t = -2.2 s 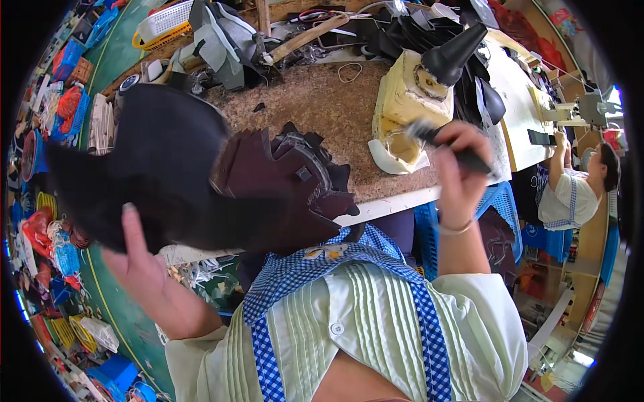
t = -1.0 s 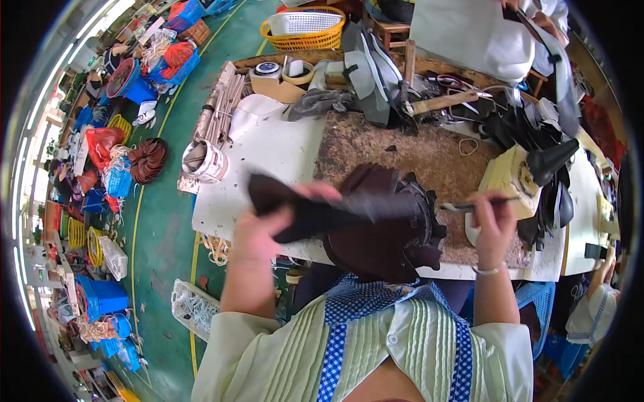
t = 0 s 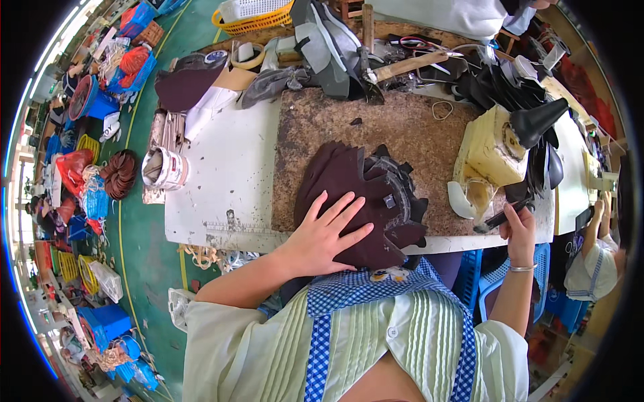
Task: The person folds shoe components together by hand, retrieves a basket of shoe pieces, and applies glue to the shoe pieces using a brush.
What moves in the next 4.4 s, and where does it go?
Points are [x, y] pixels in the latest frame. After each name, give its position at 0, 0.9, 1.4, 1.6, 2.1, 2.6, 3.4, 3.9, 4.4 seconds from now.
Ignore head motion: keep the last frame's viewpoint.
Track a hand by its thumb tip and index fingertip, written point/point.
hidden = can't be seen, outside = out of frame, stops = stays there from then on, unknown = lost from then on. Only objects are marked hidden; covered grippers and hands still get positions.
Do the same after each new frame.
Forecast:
black-handled glue brush: [501, 217] [349, 151] [395, 195] [400, 192] [438, 217] [431, 194] [438, 186] [428, 205] [457, 202]
maroon and black shoe upper: [357, 206] [357, 206] [357, 206] [357, 206] [357, 206] [357, 206] [346, 207] [344, 205] [163, 97]
left hand: [350, 271]/[372, 228] [342, 272]/[367, 231] [342, 265]/[358, 225] [341, 265]/[357, 225] [343, 265]/[356, 227] [349, 266]/[358, 228] [315, 248]/[337, 235] [314, 249]/[345, 228] [165, 113]/[166, 94]
right hand: [512, 200]/[510, 204] [351, 169]/[347, 162] [378, 190]/[395, 180] [392, 204]/[404, 194] [425, 207]/[433, 203] [425, 193]/[433, 187] [429, 183]/[437, 178] [420, 209]/[424, 202] [460, 197]/[464, 193]

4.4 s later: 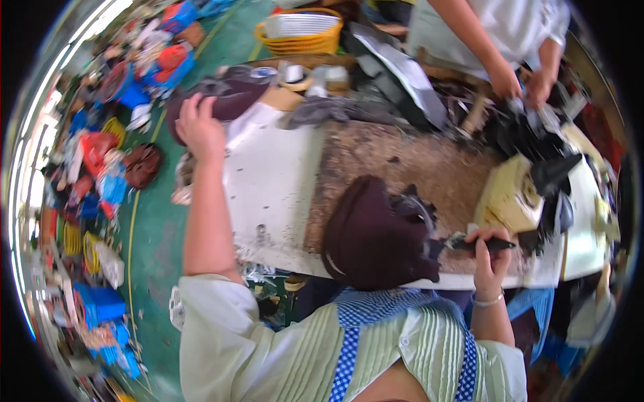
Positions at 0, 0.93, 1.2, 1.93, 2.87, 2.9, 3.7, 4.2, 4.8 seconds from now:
black-handled glue brush: [475, 243] [445, 190] [375, 164] [404, 226] [443, 229] [430, 223] [430, 242] [440, 199] [444, 223]
maroon and black shoe upper: [211, 103] [225, 113] stops
maroon and black shoe upper: [377, 233] [377, 233] [377, 233] [377, 233] [377, 233] [377, 233] [337, 185] [371, 230] [372, 230]
left hand: [209, 119]/[213, 101] [351, 288]/[373, 255] [354, 290]/[380, 255] [354, 287]/[376, 255] [358, 287]/[376, 253] [358, 286]/[375, 253] [310, 209]/[309, 191] [340, 223]/[346, 207] [343, 223]/[348, 205]
right hand: [478, 239]/[482, 235] [445, 195]/[444, 188] [369, 177]/[363, 171] [391, 235]/[407, 221] [430, 229]/[439, 226] [428, 219]/[436, 216] [419, 263]/[406, 241] [442, 195]/[454, 190] [425, 239]/[421, 225]

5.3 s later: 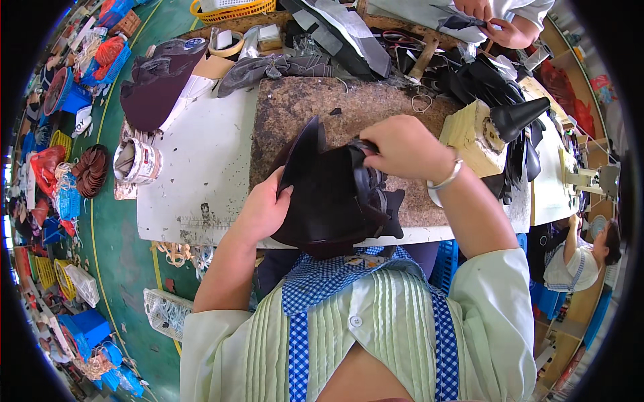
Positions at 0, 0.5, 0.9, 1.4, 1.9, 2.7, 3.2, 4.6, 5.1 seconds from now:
black-handled glue brush: [366, 147] [379, 154] [386, 172] [475, 183] [490, 197] [320, 119] [350, 178] [413, 200] [450, 194]
maroon and black shoe upper: [322, 191] [321, 189] [327, 198] [150, 93] stops
maroon and black shoe upper: [319, 195] [319, 195] [319, 195] [319, 195] [319, 195] [319, 195] [319, 195] [319, 195] [113, 127]
left hand: [290, 187]/[293, 169] [291, 187]/[293, 167] [290, 220]/[310, 201] [149, 129]/[143, 107] [316, 256]/[331, 216] [313, 259]/[327, 219] [311, 253]/[322, 216] [309, 247]/[317, 214] [120, 161]/[120, 134]
right hand: [372, 162]/[372, 149] [372, 160]/[385, 151] [389, 168]/[382, 161] [472, 177]/[481, 181] [489, 184]/[491, 191] [321, 136]/[311, 130] [342, 182]/[357, 165] [413, 196]/[420, 189] [433, 186]/[439, 186]

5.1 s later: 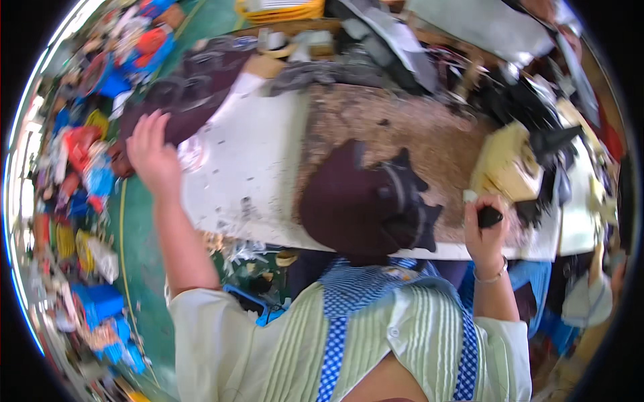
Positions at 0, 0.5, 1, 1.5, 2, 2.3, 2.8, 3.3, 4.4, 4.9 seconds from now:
black-handled glue brush: [485, 213] [514, 212] [366, 149] [372, 166] [409, 176] [409, 257] [404, 153] [418, 217] [530, 226] [529, 233]
maroon and black shoe upper: [161, 113] [177, 131] stops
maroon and black shoe upper: [357, 199] [357, 199] [357, 199] [357, 199] [357, 199] [357, 199] [357, 199] [350, 194] [177, 140] [177, 140]
maroon and black shoe upper: hidden hidden hidden hidden hidden hidden hidden hidden [358, 199] [367, 211]
left hand: [165, 146]/[168, 120] [343, 257]/[366, 217] [339, 264]/[368, 230] [343, 264]/[370, 230] [342, 260]/[359, 227] [341, 260]/[359, 226] [339, 261]/[358, 227] [304, 213]/[324, 182] [336, 250]/[361, 222] [327, 257]/[350, 248]
right hand: [470, 204]/[476, 204] [511, 205]/[514, 208] [375, 153]/[370, 144] [370, 169]/[377, 158] [390, 179]/[408, 173] [394, 244]/[407, 238] [393, 163]/[407, 158] [423, 206]/[425, 206] [535, 220]/[534, 220] [537, 227]/[536, 226]

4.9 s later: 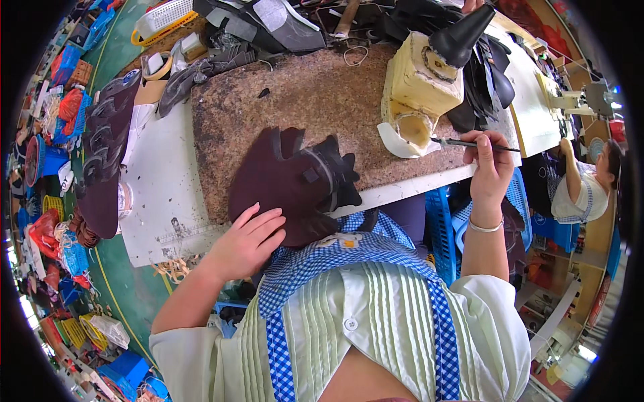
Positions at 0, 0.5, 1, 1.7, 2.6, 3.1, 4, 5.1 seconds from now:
black-handled glue brush: [473, 145] [461, 121] [246, 124] [303, 137] [348, 184] [346, 143] [464, 133] [255, 120]
maroon and black shoe upper: [282, 186] [265, 153] [269, 181] [269, 181] [269, 181] [269, 181] [102, 186] [100, 205]
maroon and black shoe upper: [310, 189] [296, 189] hidden hidden hidden hidden [260, 180] [260, 180]
left hand: [260, 246]/[275, 230] [263, 220]/[266, 187] [275, 243]/[280, 204] [274, 238]/[277, 202] [284, 239]/[273, 200] [278, 241]/[272, 204] [121, 206]/[99, 193] [273, 225]/[291, 198]
right hand: [480, 135]/[478, 135] [451, 110]/[455, 119] [248, 120]/[243, 113] [285, 164]/[313, 145] [329, 176]/[343, 164] [335, 151]/[342, 139] [451, 127]/[456, 125] [261, 127]/[254, 123]

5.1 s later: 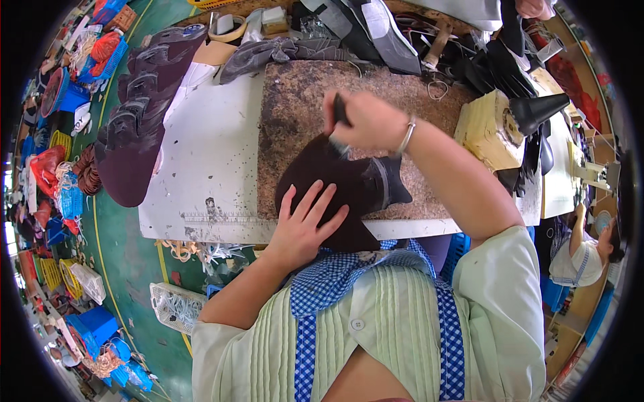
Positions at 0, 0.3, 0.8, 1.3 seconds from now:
black-handled glue brush: [339, 123] [399, 156] [380, 159] [418, 193]
left hand: [317, 230]/[346, 209] [318, 230]/[345, 206] [331, 230]/[341, 192] [331, 230]/[338, 193]
right hand: [343, 132]/[336, 126] [368, 173]/[388, 160] [366, 171]/[383, 165] [397, 181]/[411, 178]

